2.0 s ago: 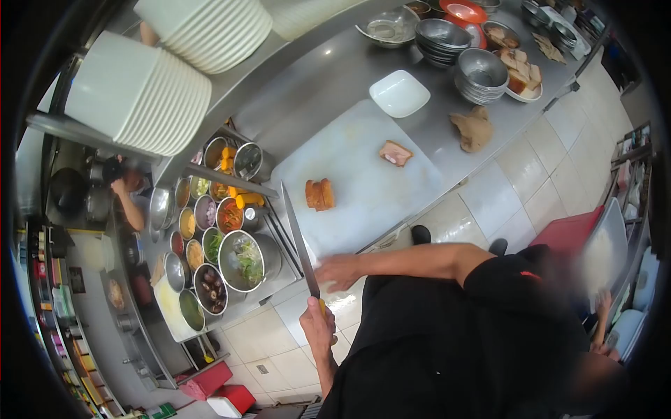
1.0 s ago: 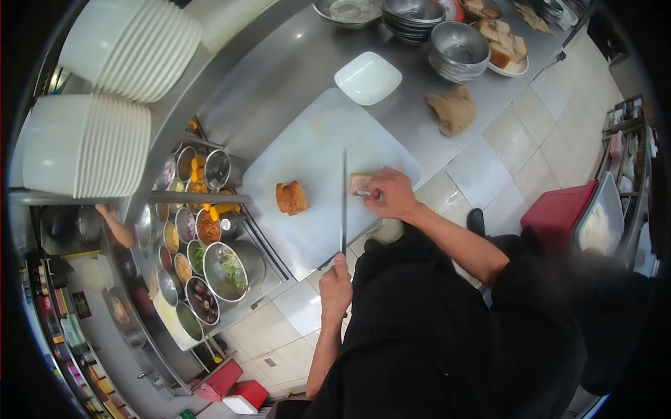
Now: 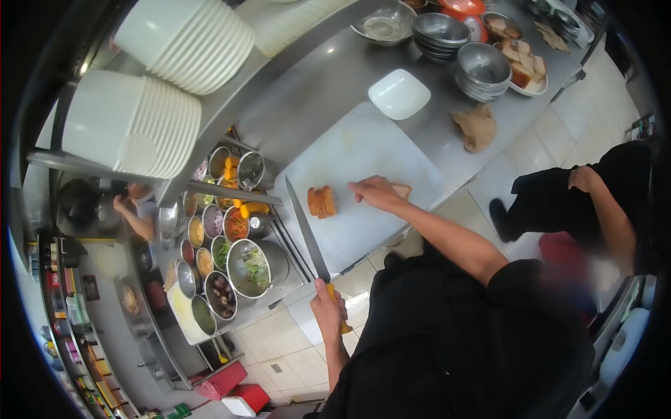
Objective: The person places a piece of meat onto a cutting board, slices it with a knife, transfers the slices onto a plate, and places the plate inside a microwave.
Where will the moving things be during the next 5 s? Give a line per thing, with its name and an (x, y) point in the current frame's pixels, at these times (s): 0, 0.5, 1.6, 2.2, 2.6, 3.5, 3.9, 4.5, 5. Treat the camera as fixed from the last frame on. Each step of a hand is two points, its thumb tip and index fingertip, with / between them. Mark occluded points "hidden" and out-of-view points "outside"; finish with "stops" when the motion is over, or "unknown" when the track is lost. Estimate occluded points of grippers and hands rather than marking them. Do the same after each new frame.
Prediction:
long knife with yellow handle: (316, 253) (313, 260) (302, 269) (304, 269) (300, 270) (307, 300) (299, 301) (382, 229) (384, 238)
slice of roast pork belly: (330, 200) (331, 199) (334, 192) (346, 194) stops
left hand: (315, 276)/(338, 294) (314, 283)/(338, 299) (303, 286)/(327, 301) (307, 290)/(331, 303) (304, 293)/(329, 305) (310, 318)/(330, 331) (302, 318)/(318, 334) (372, 255)/(376, 279) (378, 260)/(378, 283)
right hand: (345, 187)/(357, 200) (327, 199)/(340, 197) (333, 162)/(329, 178) (328, 187)/(334, 182) (318, 169)/(317, 185) (329, 168)/(331, 171) (399, 185)/(403, 165) (401, 202)/(401, 180) (401, 201)/(401, 183)

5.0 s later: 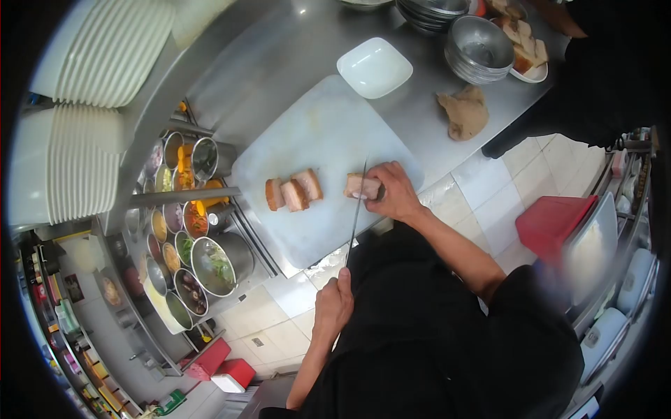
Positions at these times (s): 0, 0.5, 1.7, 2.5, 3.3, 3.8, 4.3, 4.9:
long knife with yellow handle: (352, 237) (360, 205) (366, 214) (339, 231) (336, 225) (303, 274) (290, 288) (318, 250)
slice of roast pork belly: (363, 186) (362, 187) (362, 187) (357, 187) (356, 187) (364, 181) (373, 174) (373, 174)
slice of roast pork belly: (309, 184) (309, 184) (309, 184) (309, 184) (309, 184) (309, 184) (293, 188) (321, 212)
left hand: (345, 263)/(346, 284) (353, 230)/(353, 250) (360, 243)/(357, 260) (328, 259)/(330, 280) (325, 252)/(330, 269) (298, 301)/(312, 315) (289, 314)/(308, 325) (310, 281)/(322, 295)
right hand: (372, 195)/(372, 175) (370, 197)/(370, 175) (377, 197)/(379, 177) (360, 194)/(359, 172) (353, 197)/(354, 169) (341, 186)/(334, 164) (293, 202)/(285, 179) (333, 221)/(325, 199)

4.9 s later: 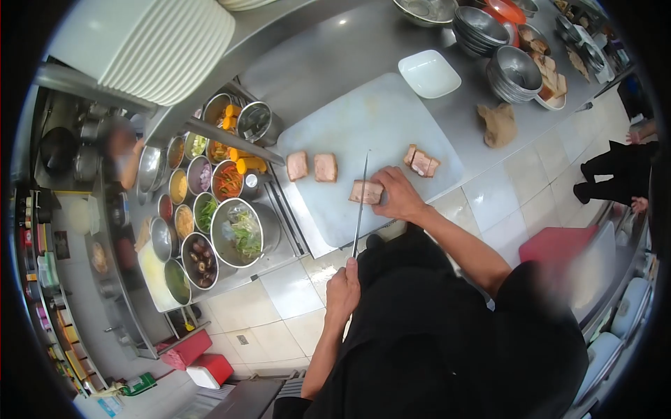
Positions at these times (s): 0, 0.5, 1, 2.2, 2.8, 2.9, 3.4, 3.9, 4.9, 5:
long knife with yellow handle: (359, 227) (359, 224) (357, 222) (347, 231) (351, 221) (349, 232) (315, 246) (323, 214) (327, 202) (326, 202)
left hand: (348, 257)/(353, 277) (350, 251)/(350, 274) (352, 243)/(351, 265) (340, 257)/(341, 279) (344, 247)/(342, 268) (342, 252)/(339, 273) (310, 273)/(322, 292) (317, 241)/(327, 260) (324, 223)/(328, 246) (322, 221)/(326, 245)
right hand: (378, 202)/(375, 178) (376, 200)/(375, 180) (378, 201)/(378, 178) (369, 200)/(371, 172) (365, 200)/(364, 180) (365, 199)/(364, 176) (330, 188)/(334, 157) (338, 168)/(330, 142) (334, 173)/(328, 152) (334, 173)/(329, 150)

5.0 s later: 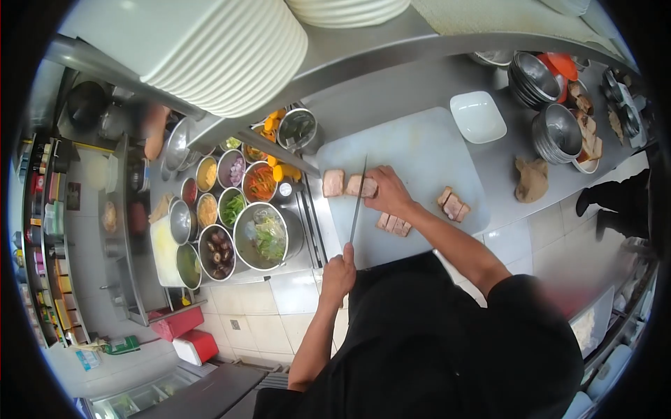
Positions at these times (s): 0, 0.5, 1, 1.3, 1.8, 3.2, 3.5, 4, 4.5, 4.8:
long knife with yellow handle: (354, 224) (344, 227) (345, 222) (359, 214) (362, 218) (314, 247) (308, 247) (326, 248) (339, 243) (340, 246)
slice of roast pork belly: (362, 186) (360, 186) (361, 186) (362, 187) (362, 186) hidden (377, 177) stops
slice of roast pork belly: (333, 183) (333, 183) (333, 183) (333, 183) (333, 183) (333, 183) (327, 183) (350, 211) (345, 214) (344, 215)
left hand: (347, 243)/(345, 264) (336, 249)/(336, 272) (340, 240)/(342, 261) (349, 236)/(348, 259) (355, 239)/(351, 260) (310, 269)/(325, 287) (308, 271)/(322, 289) (318, 270)/(329, 290) (330, 266)/(334, 286) (334, 267)/(335, 285)
right hand: (368, 198)/(367, 174) (361, 194)/(361, 172) (365, 197)/(367, 170) (375, 199)/(377, 173) (373, 199)/(376, 179) (359, 163)/(344, 150) (340, 191)/(324, 188) (355, 218)/(351, 196) (351, 223)/(353, 202) (353, 224)/(350, 203)

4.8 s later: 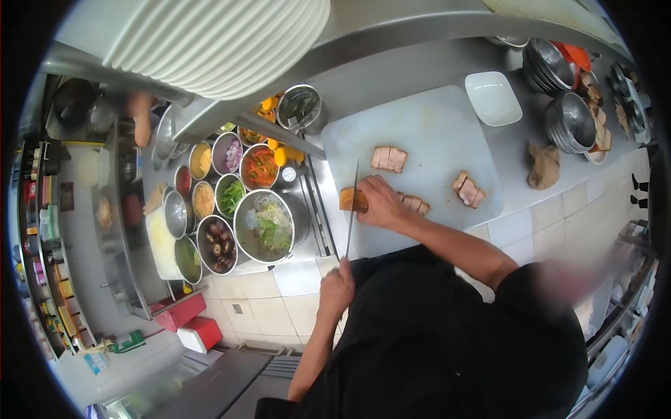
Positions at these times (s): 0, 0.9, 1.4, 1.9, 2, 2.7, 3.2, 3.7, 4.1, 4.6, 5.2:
long knife with yellow handle: (349, 233) (337, 244) (339, 222) (353, 247) (352, 251) (328, 255) (319, 255) (317, 275) (299, 201) (305, 204) (305, 204)
slice of roast pork belly: (415, 204) (415, 204) (415, 204) (415, 204) (415, 204) (415, 204) (399, 210) (402, 208) (412, 206) (412, 206) hidden
slice of roast pork belly: (353, 200) (352, 199) (352, 200) (354, 199) (354, 199) (355, 199) (355, 199) (355, 199) (354, 197) (378, 213) (390, 190)
left hand: (345, 257)/(345, 274) (328, 267)/(333, 287) (331, 245)/(340, 263) (343, 272)/(346, 292) (343, 278)/(347, 297) (326, 278)/(332, 293) (320, 279)/(324, 294) (310, 273)/(310, 287) (340, 196)/(333, 189) (368, 212)/(367, 201) (378, 189)/(376, 179)
right hand: (362, 210)/(359, 187) (353, 206)/(352, 184) (358, 210)/(356, 185) (370, 209)/(368, 188) (370, 209)/(368, 188) (372, 211)/(374, 185) (386, 212)/(391, 193) (394, 211)/(399, 188) (363, 212)/(365, 188) (387, 224)/(391, 201) (400, 203)/(402, 177)

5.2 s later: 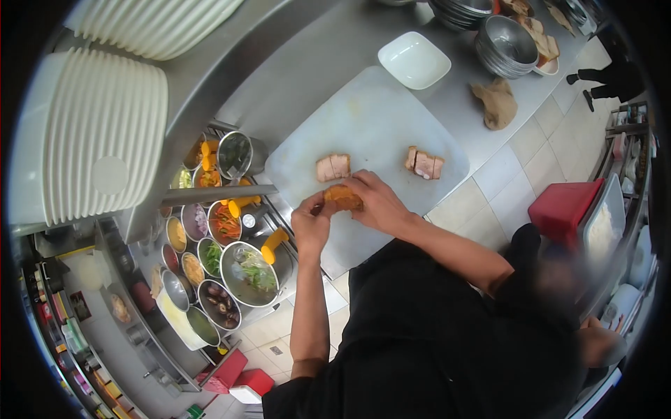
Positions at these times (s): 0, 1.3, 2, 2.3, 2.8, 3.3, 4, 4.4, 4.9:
slice of roast pork belly: hidden hidden (373, 202) (371, 201) (375, 201) (374, 201) (416, 175) stops
slice of roast pork belly: (333, 168) (353, 190) (372, 214) (370, 214) (376, 215) (374, 215) (417, 186) stops
slice of roast pork belly: (343, 198) (355, 207) (371, 229) (371, 228) (375, 228) (375, 228) (414, 199) stops
left hand: (332, 201)/(328, 192) (345, 214)/(336, 197) (361, 235)/(352, 214) (362, 234)/(350, 206) (366, 235)/(360, 203) (367, 235)/(362, 201) (404, 205)/(402, 168) (410, 203)/(404, 158) (413, 203)/(411, 159)
right hand: (358, 207)/(347, 181) (368, 207)/(372, 182) (384, 231)/(392, 202) (380, 233)/(390, 198) (385, 234)/(392, 200) (386, 234)/(392, 196) (423, 207)/(438, 172) (423, 208)/(440, 167) (427, 204)/(437, 164)

